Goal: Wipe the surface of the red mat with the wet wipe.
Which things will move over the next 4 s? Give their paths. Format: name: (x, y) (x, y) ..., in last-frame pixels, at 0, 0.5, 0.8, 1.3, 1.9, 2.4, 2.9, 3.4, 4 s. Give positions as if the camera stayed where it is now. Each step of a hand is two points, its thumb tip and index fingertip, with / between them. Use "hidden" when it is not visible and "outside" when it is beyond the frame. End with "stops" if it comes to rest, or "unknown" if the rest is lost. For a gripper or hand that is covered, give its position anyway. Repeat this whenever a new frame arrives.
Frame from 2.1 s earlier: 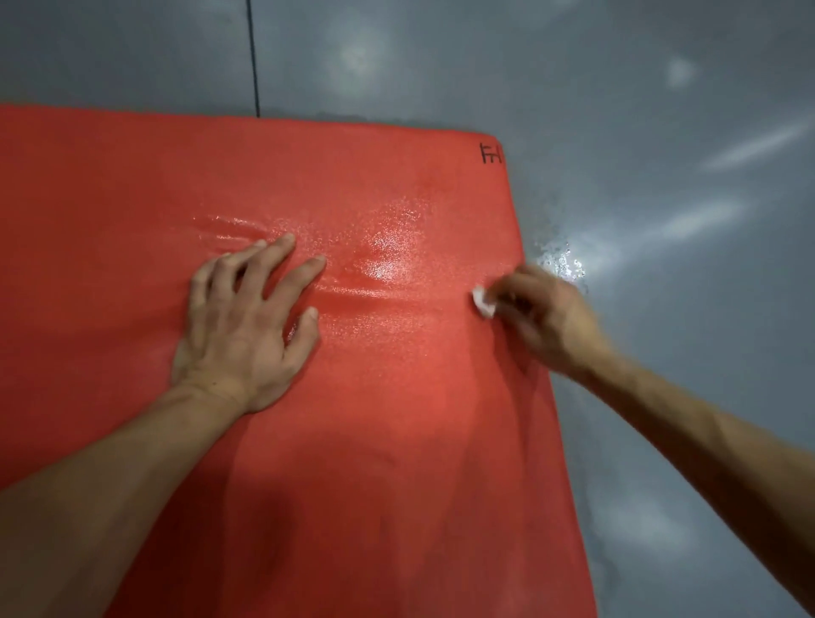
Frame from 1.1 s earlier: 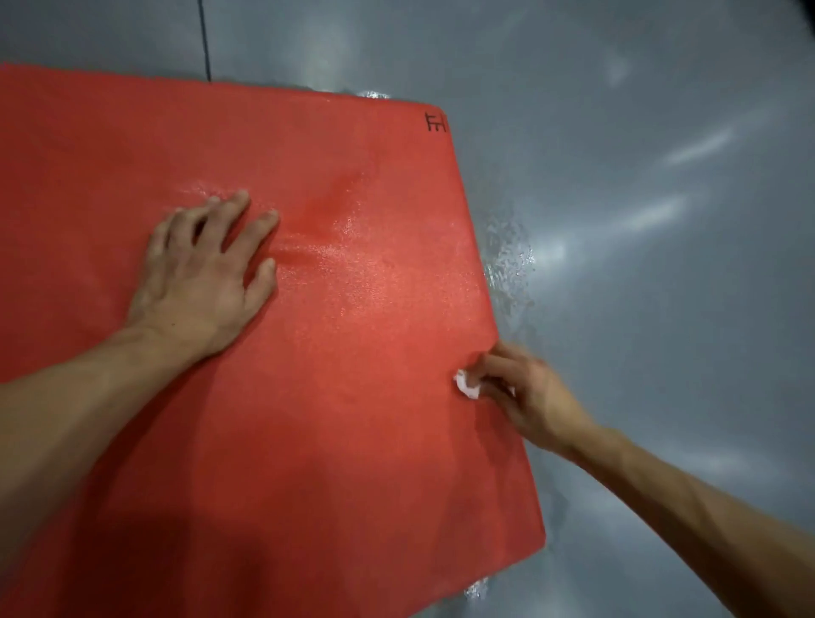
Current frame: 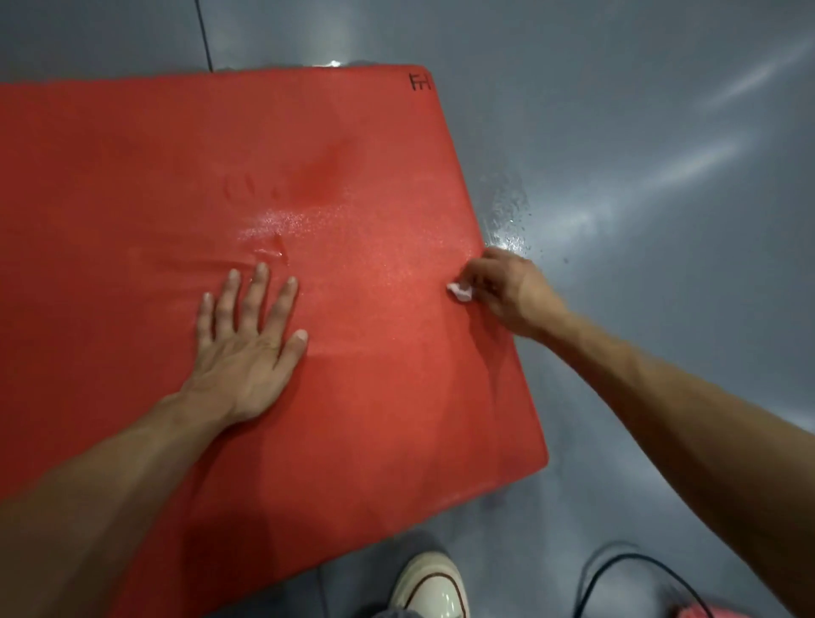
white wet wipe: (460, 292) (468, 329) (484, 408) (502, 412) (475, 299) (494, 344) (496, 473) (506, 453) (426, 461)
right hand: (470, 288)/(466, 291) (483, 326)/(477, 326) (495, 401)/(490, 407) (516, 410)/(507, 412) (491, 295)/(483, 295) (500, 338)/(500, 344) (511, 489)/(501, 485) (520, 469)/(513, 463) (444, 478)/(432, 473)

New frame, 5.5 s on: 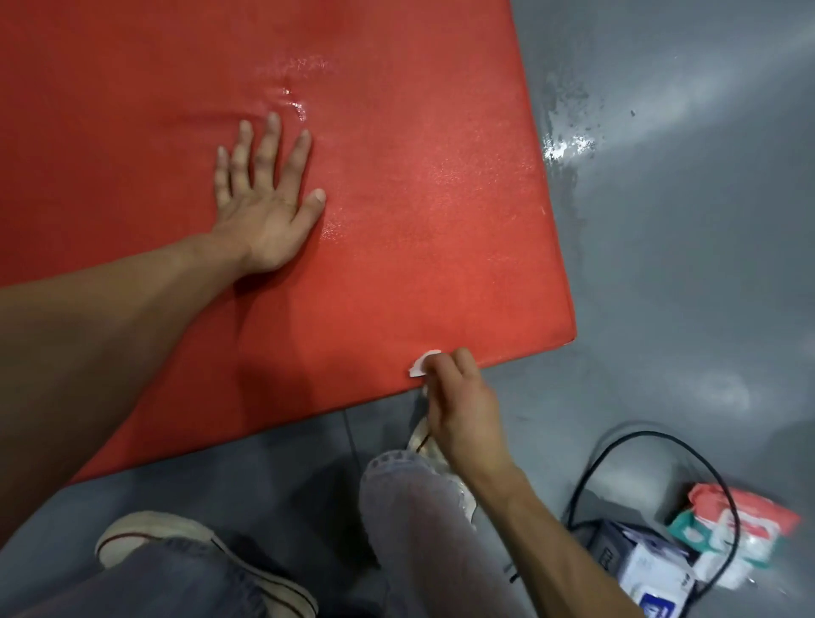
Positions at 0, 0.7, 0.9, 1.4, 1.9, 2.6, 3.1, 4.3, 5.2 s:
white wet wipe: (423, 363) (513, 334) (374, 381) (346, 379) (318, 384) (506, 291) (481, 267) (394, 272) (439, 232)
left hand: (321, 194)/(305, 135) (223, 276)/(237, 220) (209, 340)/(217, 275) (228, 351)/(222, 275) (226, 350)/(223, 275) (229, 351)/(225, 274) (230, 350)/(226, 275) (231, 348)/(225, 279) (229, 348)/(228, 285)
right hand: (433, 385)/(422, 378) (528, 354)/(522, 351) (385, 401)/(367, 392) (361, 401)/(345, 390) (341, 404)/(321, 393) (517, 309)/(512, 303) (494, 291)/(479, 278) (413, 285)/(410, 286) (454, 219)/(456, 226)

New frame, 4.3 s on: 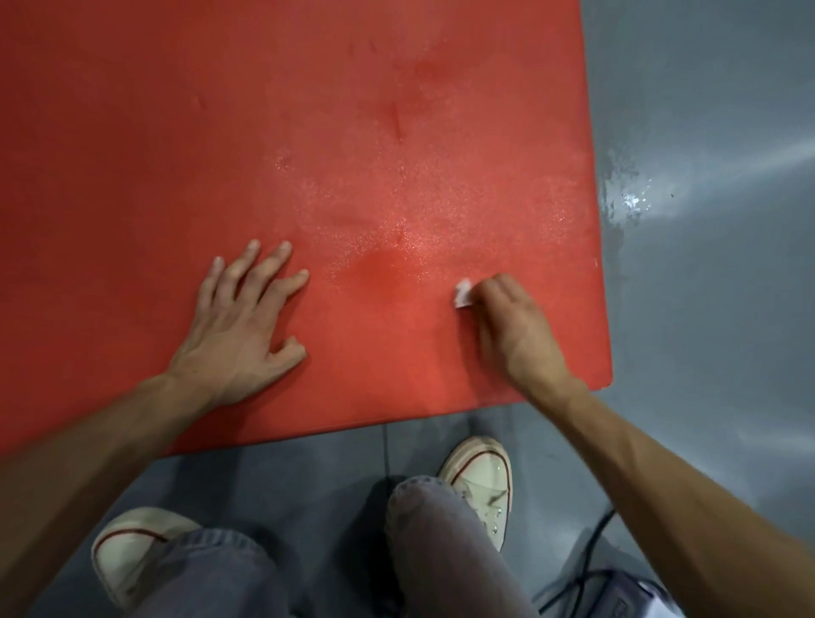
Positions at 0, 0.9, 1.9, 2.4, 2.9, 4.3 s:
white wet wipe: (463, 294) (523, 263) (442, 304) (447, 311) (440, 304) (424, 307)
left hand: (297, 343)/(299, 275) (297, 342)/(299, 281) (430, 305)/(436, 300) (438, 306)/(447, 302) (408, 290)/(407, 288) (354, 240)/(343, 282)
right hand: (479, 309)/(479, 309) (538, 254)/(541, 260) (463, 306)/(459, 306) (466, 296)/(453, 301) (479, 286)/(485, 303) (493, 304)/(490, 316)

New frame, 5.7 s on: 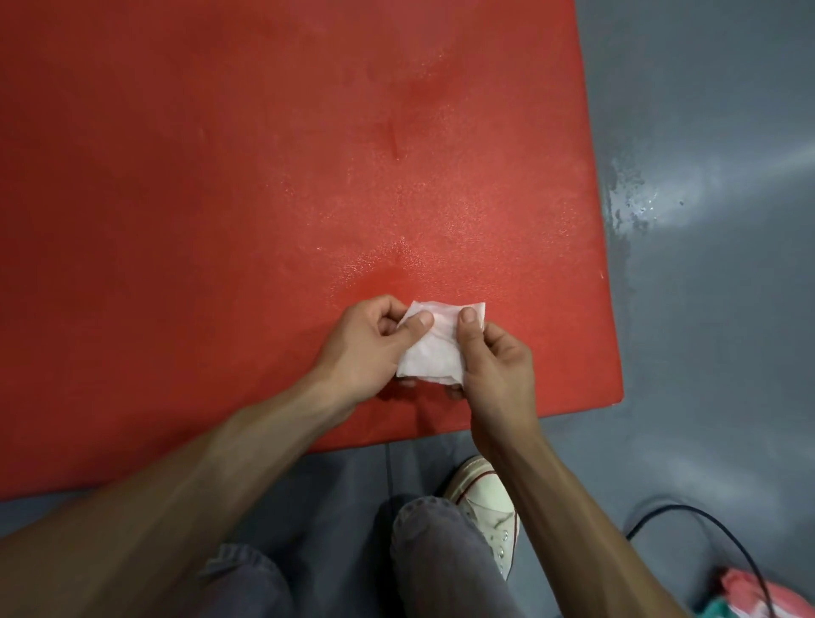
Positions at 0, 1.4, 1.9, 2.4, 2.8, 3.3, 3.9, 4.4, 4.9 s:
white wet wipe: (437, 344) (561, 259) (545, 238) (542, 184) (566, 168) (525, 148) (464, 130) (538, 92) (537, 74)
left hand: (428, 316)/(420, 330) (354, 282)/(371, 264) (328, 200)/(341, 194) (315, 185)/(320, 168) (301, 159)/(292, 113) stops
right hand: (467, 309)/(440, 324) (579, 256)/(579, 252) (560, 230)/(562, 235) (542, 198)/(542, 208) (568, 173)/(566, 184) (521, 159)/(524, 171) (467, 141)/(478, 145) (538, 76)/(555, 101) (546, 59)/(557, 79)

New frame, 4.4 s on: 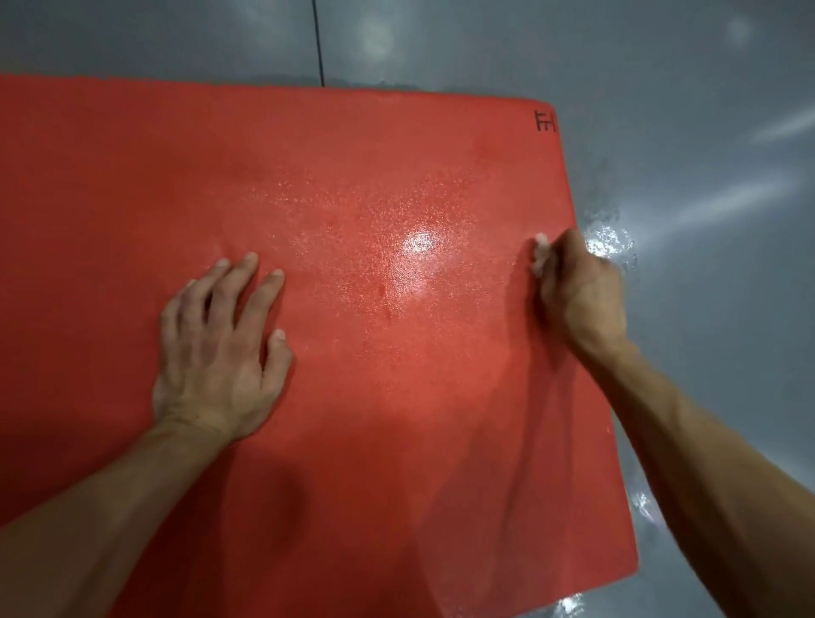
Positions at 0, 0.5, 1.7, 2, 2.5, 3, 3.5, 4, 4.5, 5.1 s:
white wet wipe: (540, 251) (536, 230) (517, 174) (410, 170) (500, 120) (518, 108) hidden hidden hidden hidden
right hand: (541, 239)/(557, 259) (546, 218)/(557, 236) (526, 164)/(537, 169) (414, 167)/(431, 178) (504, 126)/(512, 128) (527, 111)/(536, 113) (504, 94)/(510, 98) (463, 104)/(482, 83) (422, 88)/(438, 75) (364, 108)/(356, 98)

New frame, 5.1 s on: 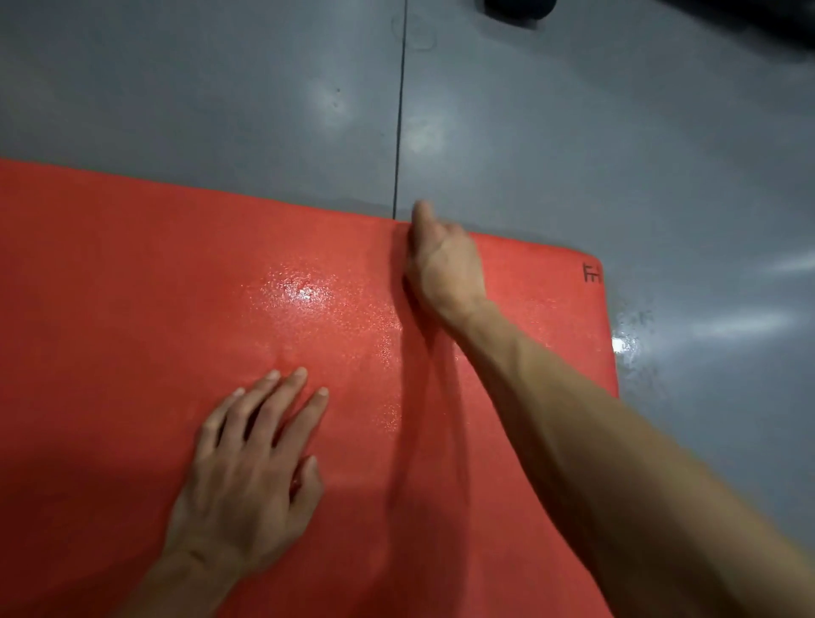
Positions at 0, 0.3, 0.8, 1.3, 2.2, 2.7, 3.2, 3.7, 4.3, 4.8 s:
white wet wipe: hidden hidden (557, 264) (540, 267) hidden hidden (377, 209) (487, 251) (538, 355) (551, 294)
right hand: (430, 245)/(424, 234) (508, 251)/(506, 244) (565, 265)/(573, 271) (546, 269)/(552, 276) (470, 240)/(476, 251) (432, 221)/(455, 220) (386, 225)/(387, 223) (489, 262)/(493, 263) (552, 354)/(554, 352) (565, 301)/(561, 306)

